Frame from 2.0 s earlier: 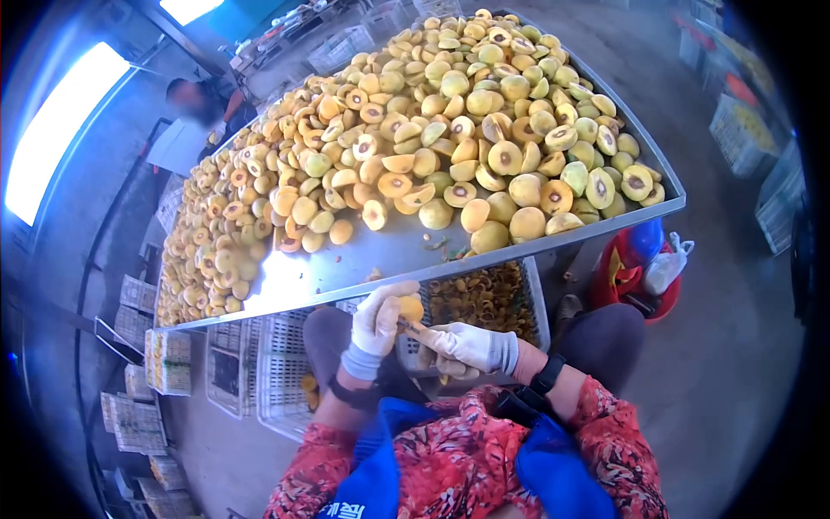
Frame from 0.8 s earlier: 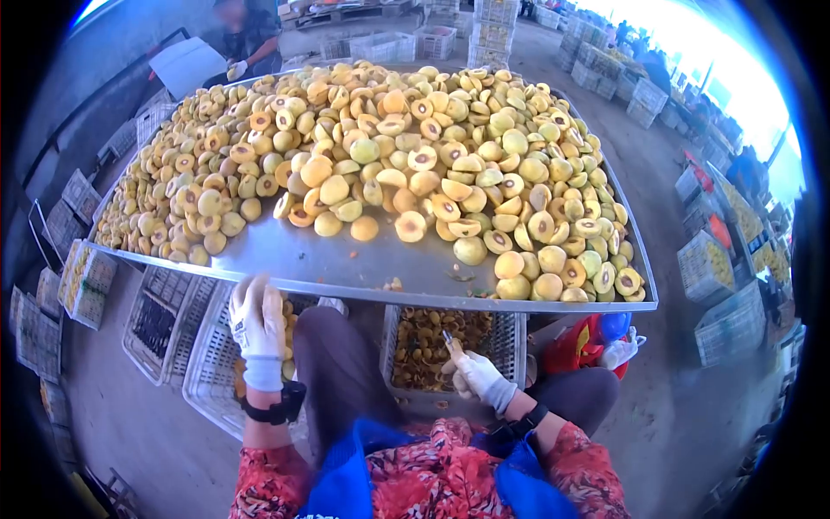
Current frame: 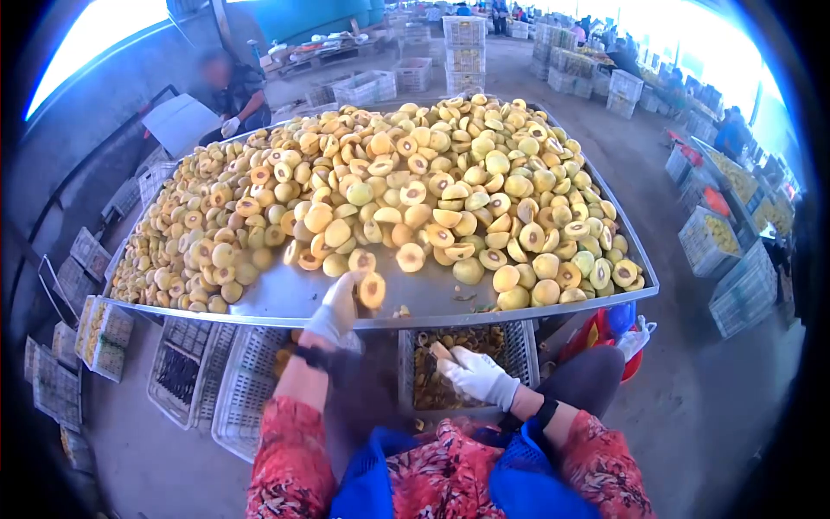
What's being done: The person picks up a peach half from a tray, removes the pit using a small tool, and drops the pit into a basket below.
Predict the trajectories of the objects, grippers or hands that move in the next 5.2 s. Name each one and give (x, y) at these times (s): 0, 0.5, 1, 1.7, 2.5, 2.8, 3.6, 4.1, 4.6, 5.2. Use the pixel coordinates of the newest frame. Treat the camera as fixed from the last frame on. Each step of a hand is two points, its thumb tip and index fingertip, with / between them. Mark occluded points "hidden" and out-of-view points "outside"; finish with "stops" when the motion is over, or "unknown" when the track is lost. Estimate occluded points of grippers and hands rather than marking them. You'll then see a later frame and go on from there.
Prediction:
small wooden-handled pitting tool: (440, 352) (433, 369) (449, 369) (454, 344) (453, 326) (454, 329) (457, 347) (464, 352) (473, 327) (466, 326)
yellow peach half: (372, 291) (417, 357) (431, 344) hidden hidden hidden hidden hidden hidden hidden
yellow peach half: (362, 262) (362, 262) (362, 262) (362, 260) (431, 318) (435, 323) (441, 336) hidden hidden hidden
yellow peach half: (410, 257) (410, 257) (410, 257) (410, 257) (410, 257) (410, 257) (410, 257) (410, 257) (409, 270) (443, 314)
left hand: (361, 269)/(374, 276) (397, 339)/(416, 327) (409, 318)/(433, 320) (369, 262)/(352, 247) (421, 295)/(433, 296) (422, 299)/(433, 299) (447, 311)/(448, 317) (334, 292)/(324, 286) (412, 268)/(416, 248) (437, 291)/(441, 293)
right hand: (439, 362)/(449, 368) (435, 384)/(443, 380) (466, 365)/(466, 399) (459, 352)/(463, 357) (460, 337)/(460, 331) (462, 341)/(466, 339) (465, 349)/(457, 372) (473, 347)/(458, 375) (481, 331)/(464, 342) (471, 333)/(472, 336)

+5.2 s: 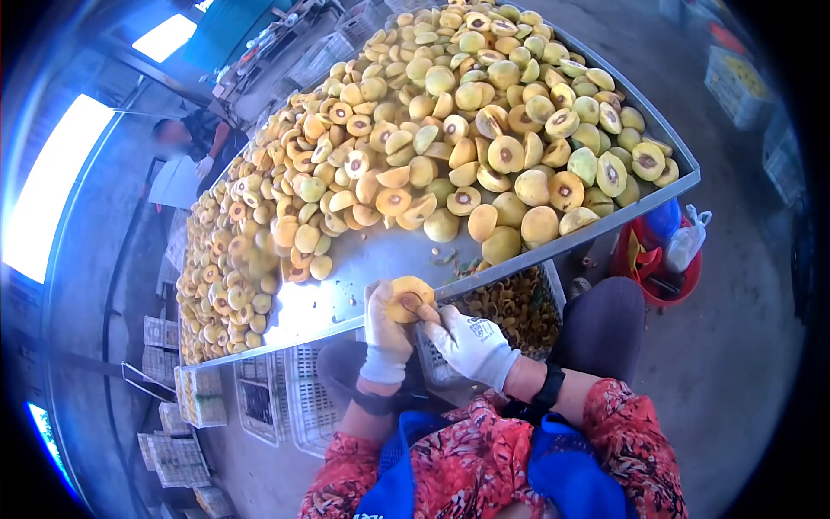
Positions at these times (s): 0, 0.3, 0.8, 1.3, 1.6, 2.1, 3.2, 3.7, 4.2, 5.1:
small wooden-handled pitting tool: (427, 313) (427, 312) (434, 310) (424, 322) (424, 345) (431, 332) (422, 317) (421, 322) (409, 335) (428, 324)
yellow peach half: (410, 298) (416, 293) (413, 297) (417, 299) (361, 321) hidden hidden hidden hidden hidden
yellow peach half: (320, 266) (320, 266) (320, 266) (320, 266) (320, 266) (317, 267) (403, 308) (403, 315) (405, 314) hidden
left hand: (385, 282)/(396, 278) (390, 281)/(402, 273) (383, 286)/(401, 272) (384, 286)/(406, 271) (327, 308)/(342, 293) (320, 266)/(307, 261) (372, 292)/(386, 284) (377, 294)/(397, 293) (374, 293)/(400, 292) (339, 293)/(329, 272)
right hand: (430, 323)/(442, 319) (427, 323)/(426, 317) (439, 321)/(452, 320) (431, 316)/(436, 358) (426, 345)/(432, 367) (429, 344)/(446, 340) (424, 327)/(438, 324) (420, 333)/(425, 326) (416, 334)/(424, 368) (429, 327)/(438, 338)

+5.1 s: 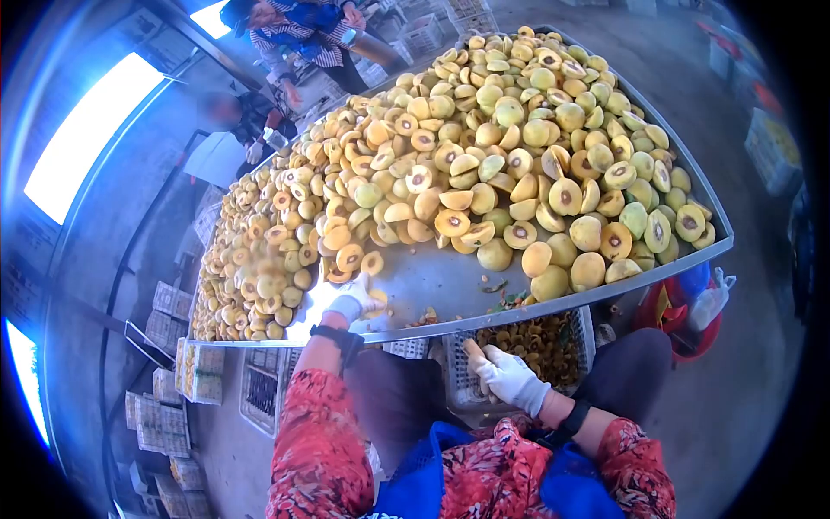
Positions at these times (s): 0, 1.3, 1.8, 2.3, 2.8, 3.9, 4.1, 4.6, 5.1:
small wooden-handled pitting tool: (471, 348) (464, 364) (477, 357) (470, 330) (465, 350) (480, 353) (477, 347) (474, 347) (468, 345)
yellow peach half: (376, 302) (454, 336) hidden hidden hidden hidden hidden hidden hidden
yellow peach half: (372, 263) (372, 263) (372, 263) (393, 269) (447, 337) hidden hidden hidden hidden
yellow peach half: (337, 237) (337, 237) (337, 237) (337, 237) (337, 237) (337, 237) (338, 234) (399, 270) (442, 334)
left hand: (381, 303)/(372, 280) (424, 320)/(445, 310) (356, 271)/(347, 275) (399, 268)/(396, 253) (427, 315)/(446, 314) (343, 278)/(325, 268) (359, 257)/(340, 246) (403, 277)/(391, 245) (415, 319)/(433, 307)
right hand: (473, 352)/(476, 363) (470, 361)/(464, 388) (478, 363)/(481, 377) (473, 344)/(482, 344) (468, 360)/(482, 358) (483, 346)/(477, 382) (479, 345)/(473, 374) (475, 359)/(480, 359) (470, 358)/(481, 354)

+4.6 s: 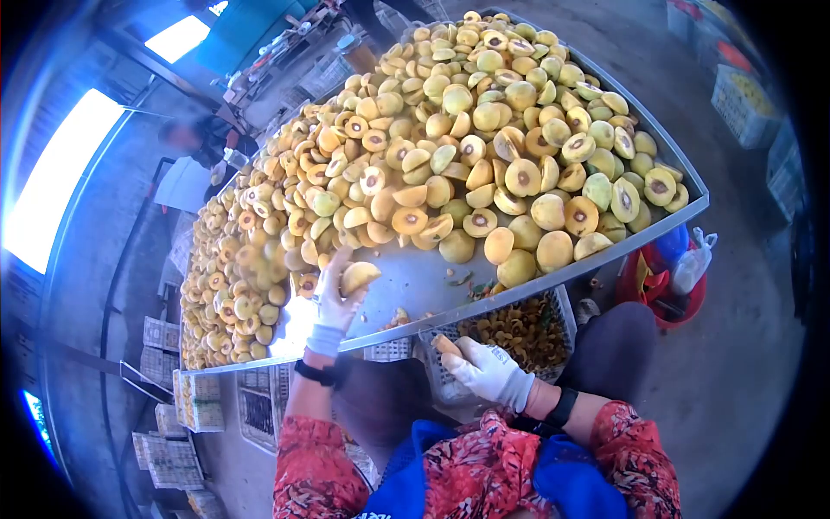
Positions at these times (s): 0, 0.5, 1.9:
small wooden-handled pitting tool: (444, 344) (435, 344) (435, 370)
yellow peach half: (358, 276) (405, 335) (422, 340)
left hand: (365, 283)/(348, 253) (378, 324)/(396, 309) (383, 324)/(417, 315)
right hand: (445, 357)/(453, 355) (438, 357)/(451, 351) (440, 376)/(442, 388)

